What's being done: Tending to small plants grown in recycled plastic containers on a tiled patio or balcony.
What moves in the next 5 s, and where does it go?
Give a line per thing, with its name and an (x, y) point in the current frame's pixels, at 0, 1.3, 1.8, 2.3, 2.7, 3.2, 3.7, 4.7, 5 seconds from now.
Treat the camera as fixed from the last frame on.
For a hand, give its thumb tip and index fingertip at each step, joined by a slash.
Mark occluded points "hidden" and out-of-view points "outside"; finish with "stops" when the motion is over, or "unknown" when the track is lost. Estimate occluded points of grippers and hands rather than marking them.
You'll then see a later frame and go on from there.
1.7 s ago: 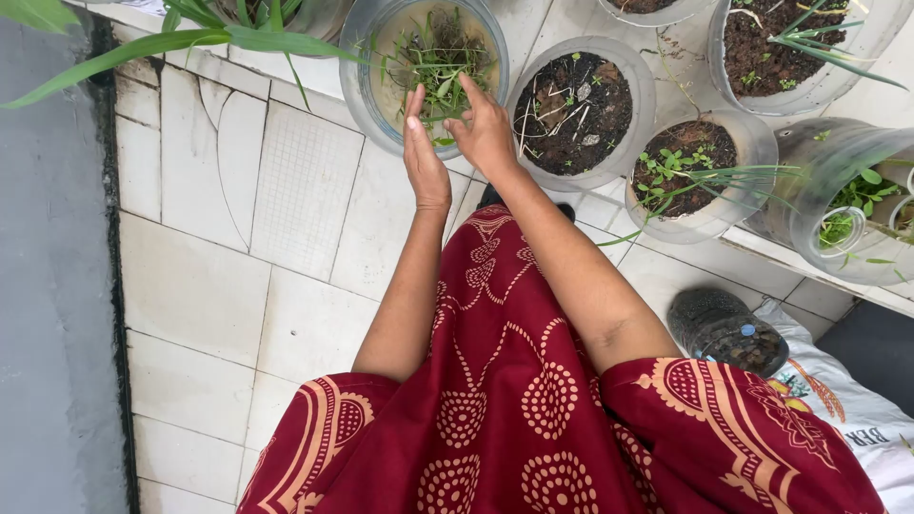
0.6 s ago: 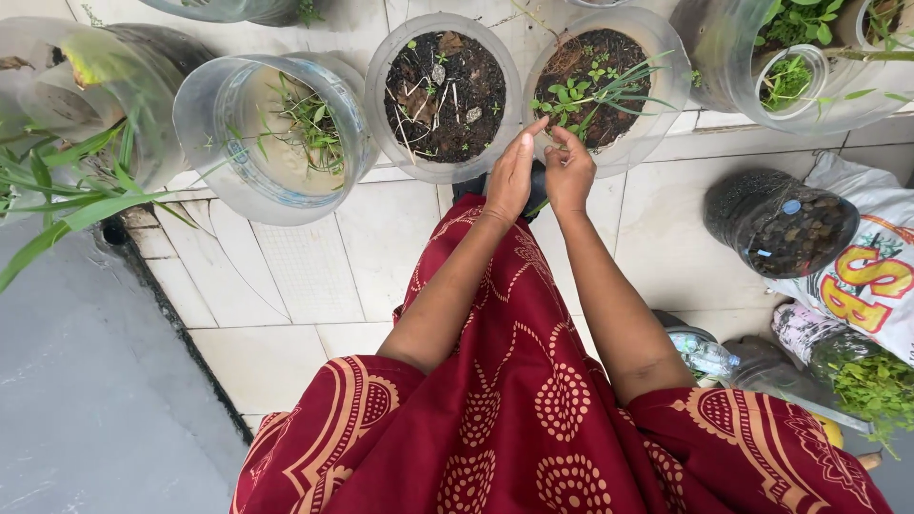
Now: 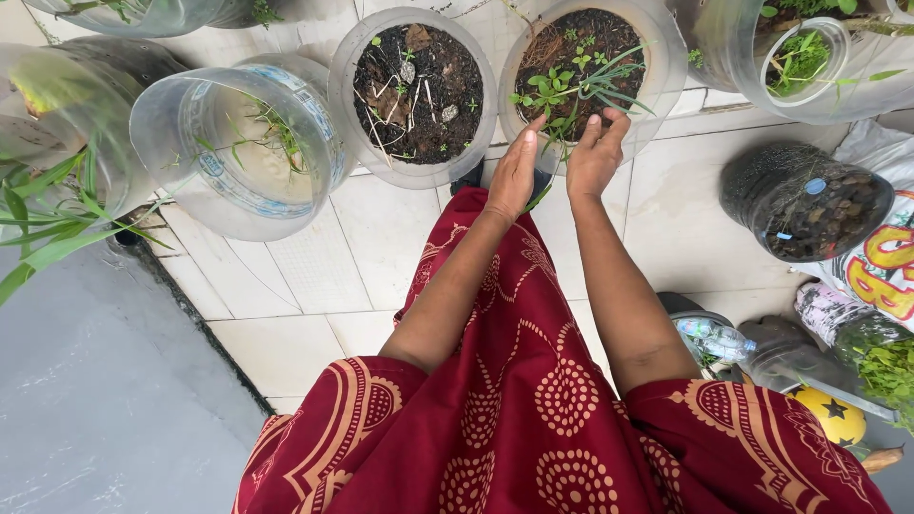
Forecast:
long grass-like weed: (543, 190) (552, 164) (552, 167) (573, 173) (572, 179) (573, 208) (527, 273) (102, 294) hidden
left hand: (528, 132)/(542, 116) (538, 140)/(545, 123) (535, 139)/(538, 120) (543, 140)/(547, 120) (537, 141)/(542, 120) (533, 162)/(542, 136) (507, 228)/(521, 180) (60, 315)/(80, 251) (70, 303)/(89, 238)
right hand: (596, 118)/(607, 113) (554, 140)/(552, 147) (561, 143)/(560, 146) (579, 146)/(580, 158) (577, 145)/(577, 156) (582, 166)/(583, 170) (545, 202)/(547, 209) (150, 244)/(149, 225) (158, 234)/(144, 213)

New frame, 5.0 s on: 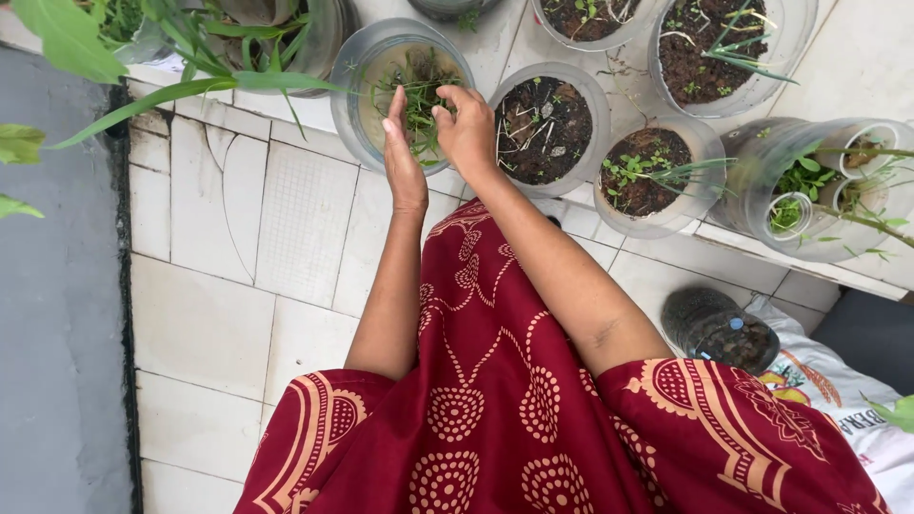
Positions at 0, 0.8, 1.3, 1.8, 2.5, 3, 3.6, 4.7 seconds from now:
broad-leaved weed sprig: (623, 174) (623, 174) (623, 174) (599, 178) (592, 193) (587, 210) (595, 216) hidden
left hand: (385, 119)/(400, 86) (637, 159)/(646, 147) (642, 158)/(645, 152) (638, 157)/(632, 147) (637, 159)/(630, 151) (634, 164)/(628, 154) (639, 185)/(640, 172) (667, 243)/(672, 208)
right hand: (438, 109)/(442, 90) (638, 181)/(640, 176) (633, 185)/(630, 186) (630, 160)/(626, 175) (622, 167)/(621, 173) (615, 186)/(613, 194) (629, 209)/(628, 213) (659, 218)/(657, 228)

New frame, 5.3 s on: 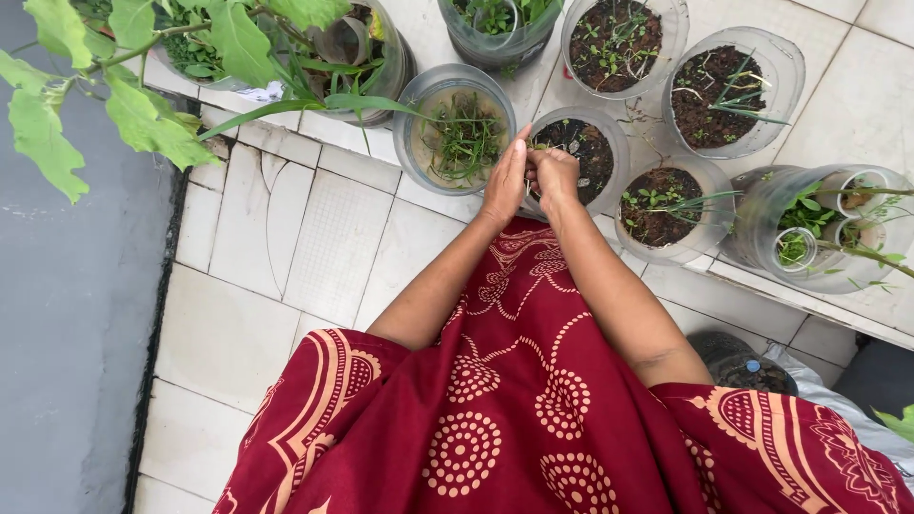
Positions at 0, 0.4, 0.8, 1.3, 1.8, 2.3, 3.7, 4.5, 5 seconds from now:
broad-leaved weed sprig: (536, 146) (472, 134) hidden hidden hidden hidden hidden hidden hidden
small leafy weed seedling: (650, 200) (650, 200) (650, 200) (650, 200) (650, 200) (650, 200) (626, 193) (623, 209) (581, 172)
left hand: (517, 142)/(527, 124) (456, 112)/(462, 96) (477, 108)/(481, 94) (575, 130)/(584, 124) (652, 167)/(655, 166) (658, 154)/(657, 155) (657, 158)/(650, 156) (655, 166)/(653, 162) (601, 141)/(606, 131)
right hand: (529, 147)/(531, 158) (478, 135)/(478, 139) (488, 136)/(488, 132) (573, 160)/(570, 157) (641, 196)/(639, 195) (646, 183)/(645, 182) (645, 173)/(646, 175) (643, 194)/(641, 198) (596, 159)/(593, 165)

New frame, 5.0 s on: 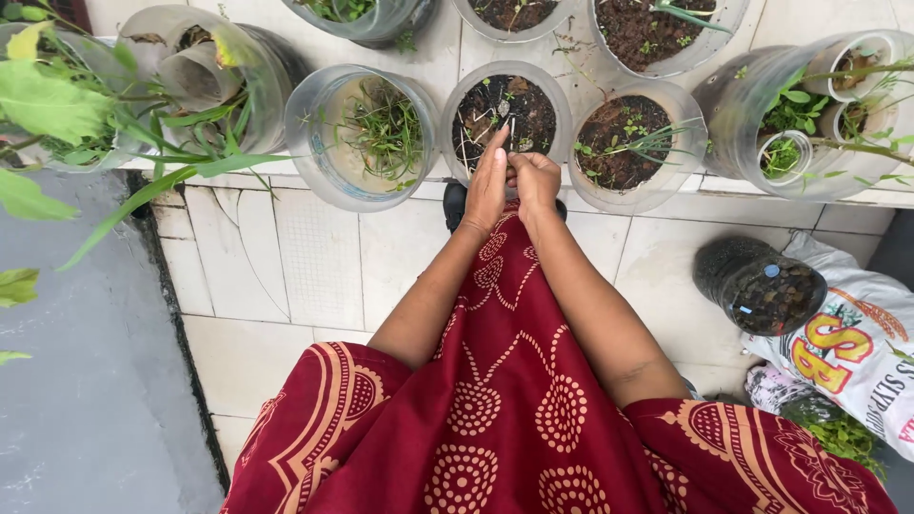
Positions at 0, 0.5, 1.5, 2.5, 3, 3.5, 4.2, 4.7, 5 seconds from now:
small leafy weed seedling: (510, 156) (413, 161) hidden hidden hidden hidden hidden hidden hidden
tiny green weed sprout: (583, 148) (583, 148) (583, 148) (583, 148) (583, 148) (564, 131) (589, 152) (588, 155) (597, 159)
left hand: (497, 149)/(505, 127) (370, 162)/(377, 135) (411, 176)/(417, 150) (562, 152)/(567, 136) (548, 131)/(547, 116) (559, 126)/(560, 109) (567, 122)/(567, 110) (575, 133)/(574, 120) (587, 139)/(588, 124)
right hand: (511, 152)/(509, 159) (406, 158)/(408, 163) (437, 174)/(437, 174) (582, 157)/(579, 160) (567, 120)/(562, 139) (565, 124)/(564, 138) (583, 145)/(578, 152) (605, 158)/(597, 162) (618, 161)/(610, 165)

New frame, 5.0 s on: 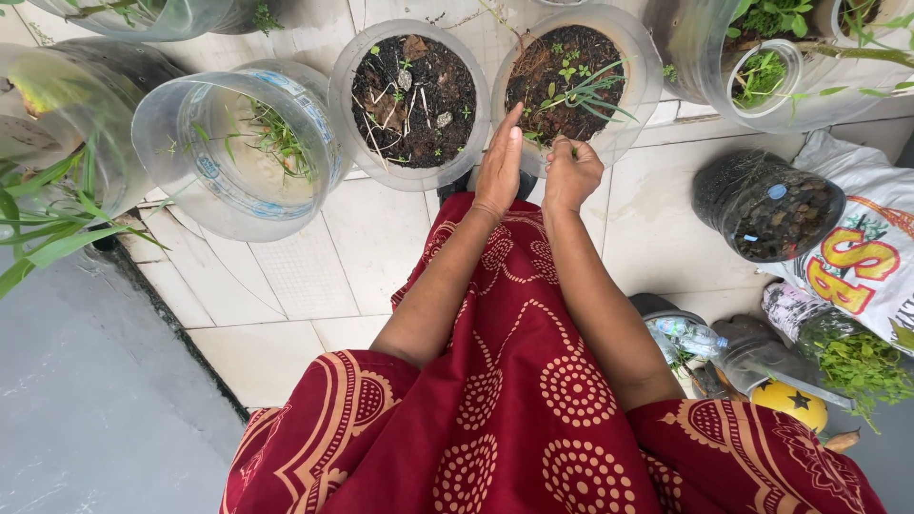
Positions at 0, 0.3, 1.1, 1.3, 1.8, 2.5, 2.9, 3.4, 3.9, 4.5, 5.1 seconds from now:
tiny green weed sprout: (537, 140) (569, 164) (346, 243) (281, 266) (100, 330) hidden hidden hidden hidden hidden hidden
tiny weed seedling: (537, 144) (537, 144) (537, 144) (537, 144) (537, 144) (537, 144) (537, 144) (537, 144) (537, 144) (537, 144) (529, 127)
left hand: (515, 128)/(518, 102) (525, 147)/(533, 118) (391, 270)/(414, 208) (257, 315)/(282, 246) (49, 377)/(62, 310) (18, 353)/(51, 276) (216, 277)/(268, 205) (482, 221)/(521, 170) (528, 162)/(545, 140) (515, 135)/(521, 117) (519, 133)/(524, 118)
right hand: (562, 136)/(554, 143) (581, 147)/(574, 153) (455, 217)/(454, 218) (333, 249)/(333, 247) (145, 293)/(149, 261) (150, 283)/(130, 245) (345, 225)/(340, 193) (556, 191)/(562, 164) (560, 166)/(563, 154) (529, 134)/(545, 138) (525, 125)/(538, 135)

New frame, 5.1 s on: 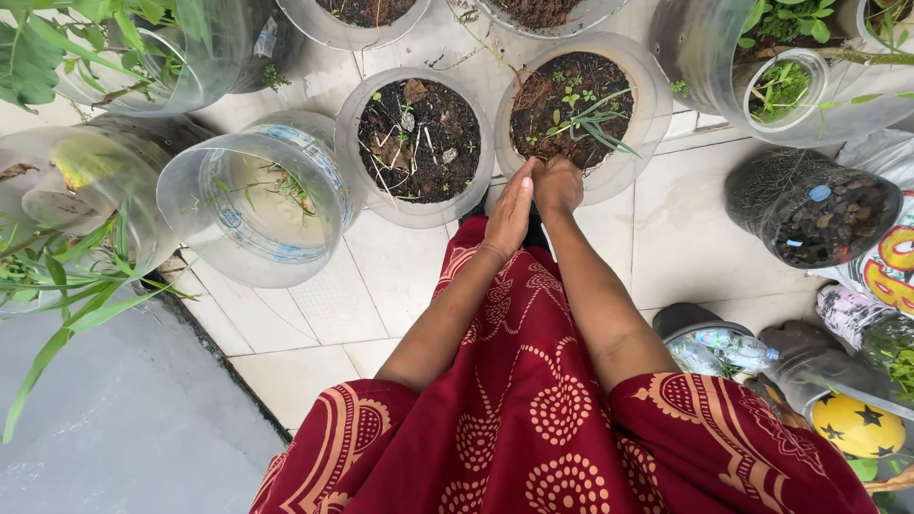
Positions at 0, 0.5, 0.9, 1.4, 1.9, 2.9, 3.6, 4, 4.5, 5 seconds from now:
tiny weed seedling: (538, 163) (538, 162) (535, 174) (532, 203) (431, 302) (139, 404) hidden hidden hidden hidden
left hand: (526, 178)/(531, 159) (524, 171)/(530, 153) (519, 176)/(525, 158) (512, 181)/(513, 157) (423, 250)/(420, 209) (170, 361)/(174, 313) (325, 270)/(347, 227) (434, 225)/(457, 194) (480, 199)/(492, 174) (487, 201)/(496, 176)
right hand: (535, 160)/(549, 169) (543, 163)/(545, 173) (538, 172)/(537, 180) (535, 184)/(535, 192) (456, 236)/(458, 236) (215, 318)/(221, 284) (394, 240)/(404, 231) (506, 193)/(513, 192) (524, 157)/(539, 169) (538, 159)/(541, 163)

